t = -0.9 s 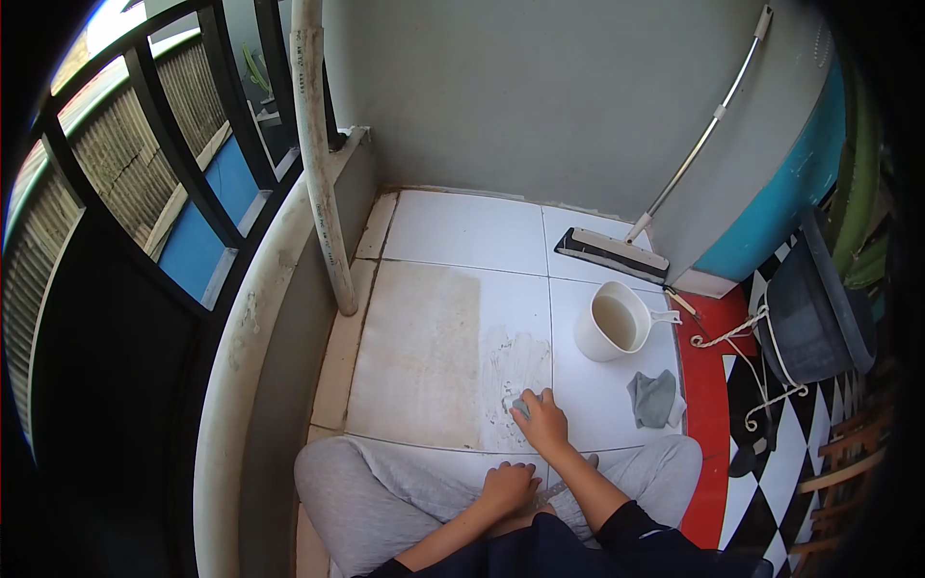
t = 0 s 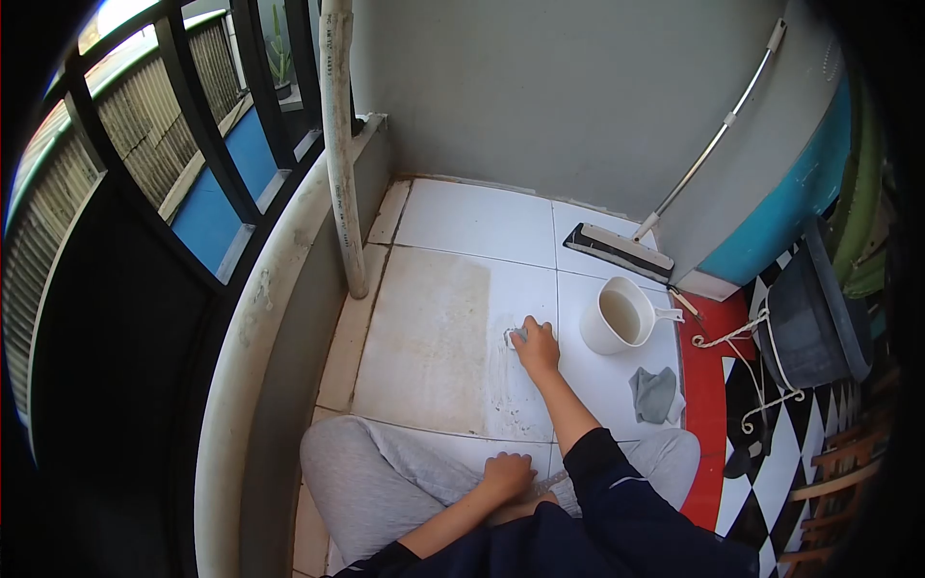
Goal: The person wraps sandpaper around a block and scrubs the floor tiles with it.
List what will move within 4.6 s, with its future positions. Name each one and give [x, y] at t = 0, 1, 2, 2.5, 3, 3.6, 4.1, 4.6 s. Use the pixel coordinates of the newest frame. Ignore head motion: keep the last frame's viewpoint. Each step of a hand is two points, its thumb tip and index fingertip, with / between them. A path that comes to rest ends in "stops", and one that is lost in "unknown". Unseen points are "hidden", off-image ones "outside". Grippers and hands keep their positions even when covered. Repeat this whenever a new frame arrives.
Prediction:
white block wrapped in grey sandpaper: [516, 337] [518, 395] [507, 331] [509, 338] [540, 410] [605, 390] [625, 439] [619, 387]
left hand: [535, 469]/[523, 462] [539, 471]/[525, 466] [535, 466]/[523, 460] [535, 468]/[523, 461] [529, 482]/[515, 472] [536, 481]/[517, 474] [534, 482]/[511, 479] [536, 491]/[513, 491]
right hand: [514, 334]/[527, 324] [514, 396]/[525, 383] [505, 329]/[518, 320] [508, 330]/[521, 322] [536, 410]/[550, 398] [592, 397]/[654, 335] [623, 441]/[685, 389] [618, 384]/[662, 331]

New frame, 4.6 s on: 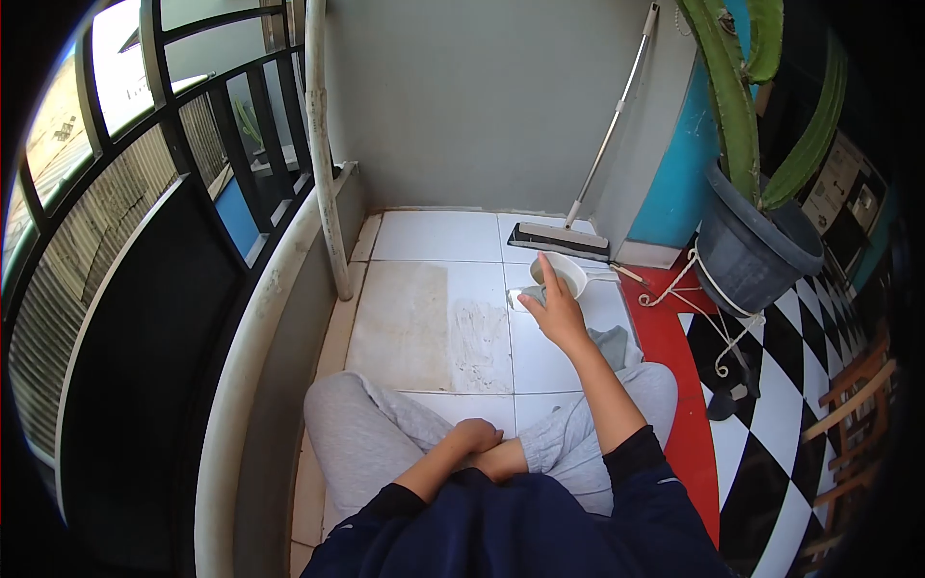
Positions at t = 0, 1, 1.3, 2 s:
white block wrapped in grey sandpaper: [526, 298] [498, 324] [495, 329] [482, 319]
left hand: [502, 431]/[485, 439] [504, 411]/[495, 411] [509, 411]/[501, 411] [503, 416]/[492, 415]
right hand: [524, 295]/[546, 249] [495, 321]/[504, 314] [494, 327]/[501, 318] [480, 317]/[487, 309]

